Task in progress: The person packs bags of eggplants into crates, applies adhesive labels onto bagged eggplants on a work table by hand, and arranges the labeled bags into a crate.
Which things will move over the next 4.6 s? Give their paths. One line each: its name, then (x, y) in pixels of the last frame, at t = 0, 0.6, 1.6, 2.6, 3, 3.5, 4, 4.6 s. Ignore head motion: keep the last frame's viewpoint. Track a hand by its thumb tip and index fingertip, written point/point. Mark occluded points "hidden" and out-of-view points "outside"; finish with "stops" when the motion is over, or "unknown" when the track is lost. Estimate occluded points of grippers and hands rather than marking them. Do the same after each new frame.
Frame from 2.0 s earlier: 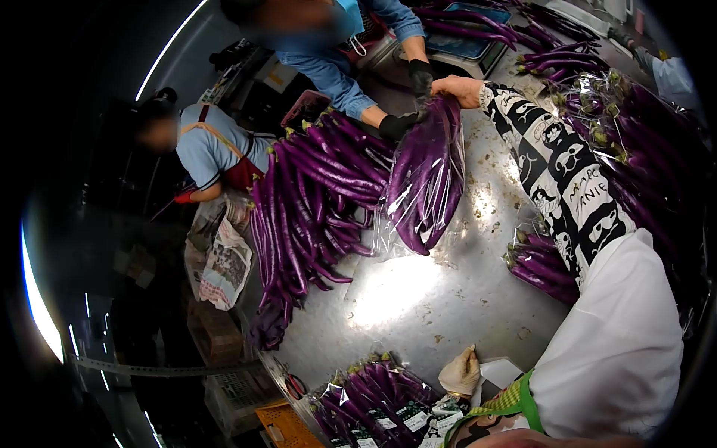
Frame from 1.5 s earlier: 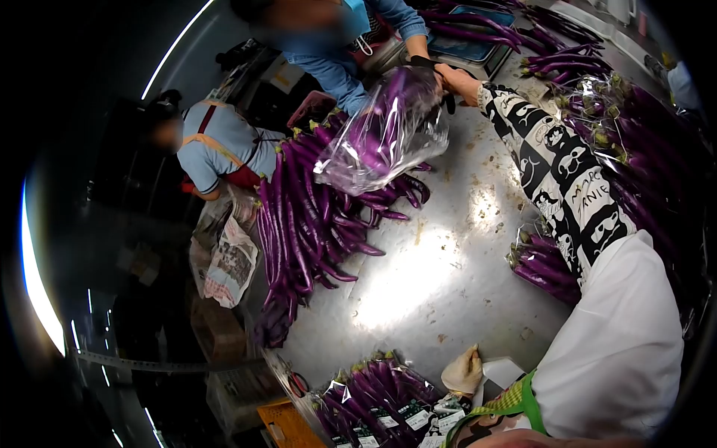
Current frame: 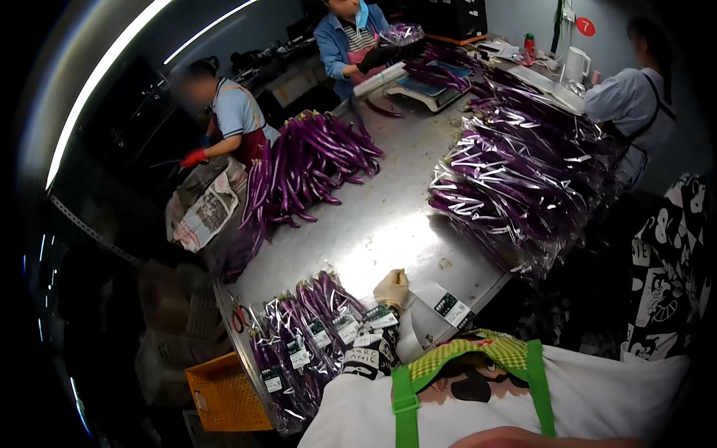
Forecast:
strip of adhesive labels: (440, 305) (444, 304) (444, 307) (430, 332) (410, 334) (430, 340) (411, 323) (408, 325)
left hand: (402, 273)/(400, 272) (402, 272)/(400, 271) (403, 272)/(400, 273) (422, 304)/(416, 298) (393, 308)/(392, 307) (427, 322)/(426, 315) (383, 286)/(389, 282) (379, 305)/(373, 298)
right hand: (483, 229)/(487, 220) (481, 236)/(486, 230) (479, 234)/(482, 230) (564, 104)/(569, 106) (534, 96)/(543, 98) (430, 291)/(435, 276) (435, 319)/(431, 317) (427, 327)/(417, 317)

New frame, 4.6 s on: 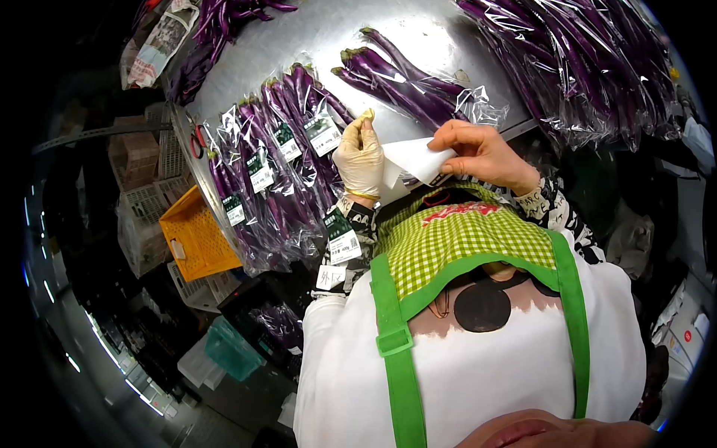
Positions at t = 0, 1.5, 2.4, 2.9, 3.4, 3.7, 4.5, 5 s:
strip of adhesive labels: (414, 160) (390, 183) (325, 201) (315, 203) (314, 197) (261, 244) (250, 239) (287, 214)
labeled bag of eggplants: (323, 134) (323, 134) (323, 131) (335, 139) (328, 108) (283, 87) (239, 200) (243, 191)
labeled bag of eggplants: (233, 208) (233, 208) (233, 208) (233, 208) (233, 208) (229, 198) (212, 204) (237, 180)
clear bag of eggplants: (417, 87) (411, 88) (387, 92) stops
left hand: (372, 123)/(363, 111) (375, 189)/(368, 186) (276, 183)/(244, 176) (265, 189)/(249, 177) (265, 181)/(250, 173) (219, 245)/(212, 254) (193, 231)/(198, 227) (228, 209)/(228, 207)
right hand: (445, 170)/(431, 151) (400, 77)/(412, 72) (320, 147)/(351, 122) (346, 133)/(353, 132) (344, 103)/(353, 96) (299, 78)/(312, 70) (252, 202)/(261, 194) (274, 210)/(289, 188)

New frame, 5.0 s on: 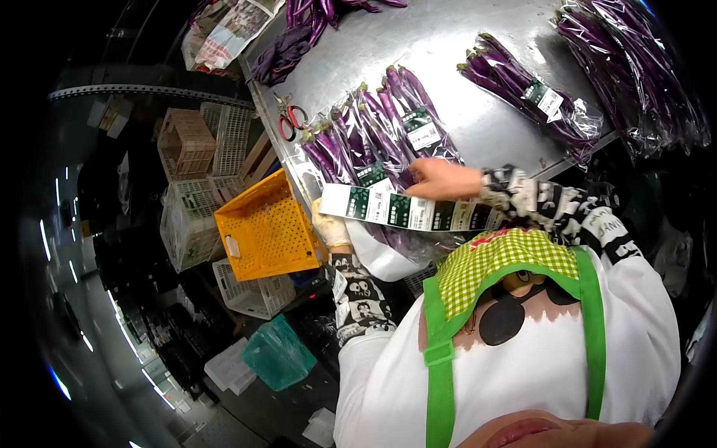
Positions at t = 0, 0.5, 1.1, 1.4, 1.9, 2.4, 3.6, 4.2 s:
strip of adhesive labels: (394, 209) (446, 206) (535, 240) (605, 238) (661, 191) (665, 155) (615, 196) (688, 191)
labeled bag of eggplants: (378, 170) (394, 185) stops
labeled bag of eggplants: (336, 170) (345, 200) (345, 200) (345, 200) hidden hidden hidden hidden
clear bag of eggplants: (534, 94) (511, 94) (487, 118) stops
clear bag of curved eggplants: hidden hidden hidden hidden hidden (623, 81) (657, 91) (588, 97)
left hand: (328, 199)/(326, 198) (364, 233)/(375, 226) (527, 232)/(522, 217) (595, 217)/(607, 210) (655, 184)/(663, 175) (660, 144)/(657, 137) (607, 197)/(592, 199) (692, 190)/(688, 189)
right hand: (409, 195)/(418, 176) (508, 126)/(525, 90) (589, 84)/(599, 50) unknown

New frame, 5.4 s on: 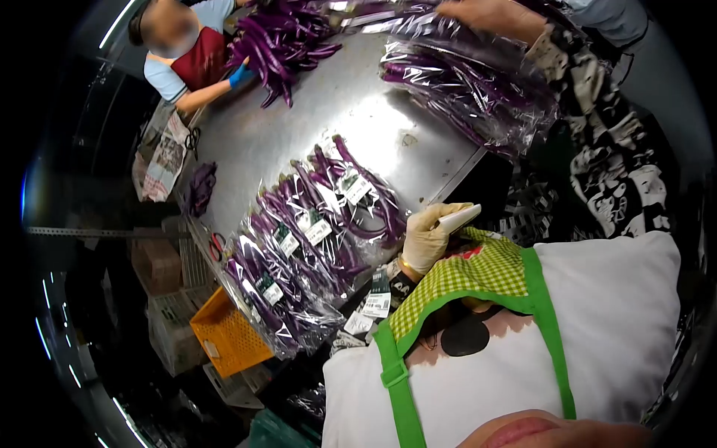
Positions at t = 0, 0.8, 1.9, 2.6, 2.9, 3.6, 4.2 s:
strip of adhesive labels: (458, 218) (429, 205) (432, 221) (464, 238) (441, 216) (462, 224) (463, 230)
clear bag of eggplants: (431, 22) (407, 143) (413, 150) (318, 196) (300, 235) stops
clear bag of eggplants: hidden hidden hidden hidden hidden (511, 12) (477, 58)
left hand: (460, 216)/(464, 208) (420, 192)/(426, 189) (428, 226)/(421, 224) (471, 238)/(471, 227) (440, 214)/(445, 208) (448, 225)/(459, 213) (473, 230)/(467, 224)
right hand: (447, 6)/(461, 10) (437, 195)/(426, 182) (407, 139)/(419, 115) (308, 186)/(330, 186) (409, 92)/(408, 61) (513, 25)/(516, 13) (447, 4)/outside

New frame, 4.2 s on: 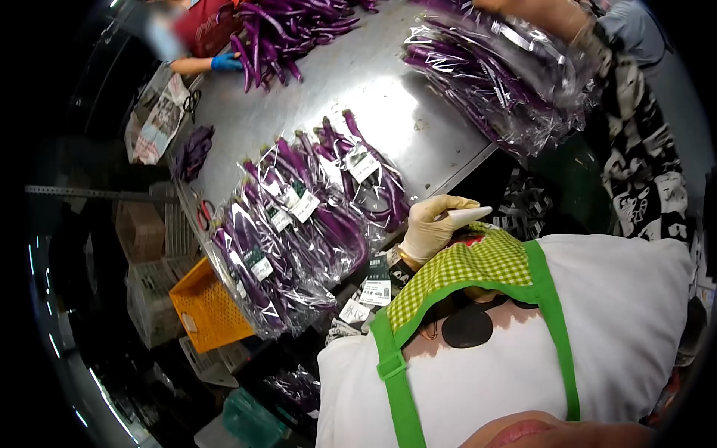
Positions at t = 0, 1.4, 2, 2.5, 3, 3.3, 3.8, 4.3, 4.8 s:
strip of adhesive labels: (468, 216) (448, 223) (450, 192) (490, 142) (441, 149) (442, 147) (448, 156) hidden hidden
clear bag of curved eggplants: (364, 170) (364, 170) (364, 170) (364, 170) (364, 170) (364, 170) (364, 170) (333, 169) (362, 173)
clear bag of eggplants: (510, 39) (418, 149) (384, 153) (370, 149) (370, 149) (370, 149) (370, 149) (370, 149) (393, 161)
bunch of bagged eggplants: hidden hidden hidden (487, 59) (479, 53) (473, 51) (427, 68) (423, 115) (428, 118)
left hand: (479, 217)/(473, 210) (438, 240)/(421, 243) (449, 194)/(447, 178) (440, 114)/(441, 113) (402, 131)/(402, 128) (402, 129)/(399, 127) (406, 133)/(404, 131) (347, 157)/(310, 156) (360, 154)/(358, 163)
right hand: outside (416, 135)/(421, 137) (418, 138)/(409, 132) (538, 174)/(546, 168) (484, 58)/(491, 19) (479, 46)/(493, 28) (434, 61)/(447, 54) (404, 130)/(410, 106) (381, 163)/(385, 149)

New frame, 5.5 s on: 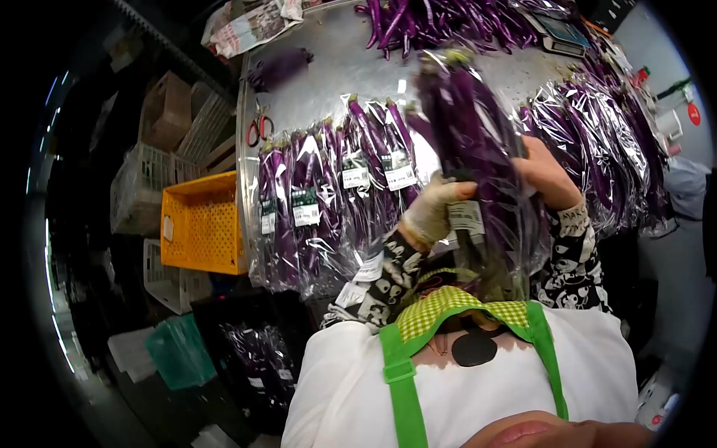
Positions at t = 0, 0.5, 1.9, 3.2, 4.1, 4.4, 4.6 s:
clear bag of eggplants: (397, 170) (394, 176) (304, 372) hidden hidden hidden hidden
clear bag of curved eggplants: (465, 185) (311, 281) (274, 390) hidden hidden hidden hidden
clear bag of eggplants: (356, 172) (356, 172) hidden (393, 174) (402, 176) (385, 200) (376, 211)
clear bag of eggplants: (487, 162) (322, 329) (282, 390) hidden hidden hidden hidden
left hand: (473, 186)/(485, 175) (275, 352)/(276, 319) (270, 379)/(276, 379) (272, 357)/(254, 353) (374, 225)/(358, 203) (378, 208)/(385, 192) (374, 208)/(385, 200)
right hand: (499, 161)/(489, 155) (391, 169)/(412, 178) (297, 377)/(301, 369) (380, 175)/(401, 163) (402, 170)/(403, 170) (399, 214)/(393, 201) (428, 156)/(441, 135)

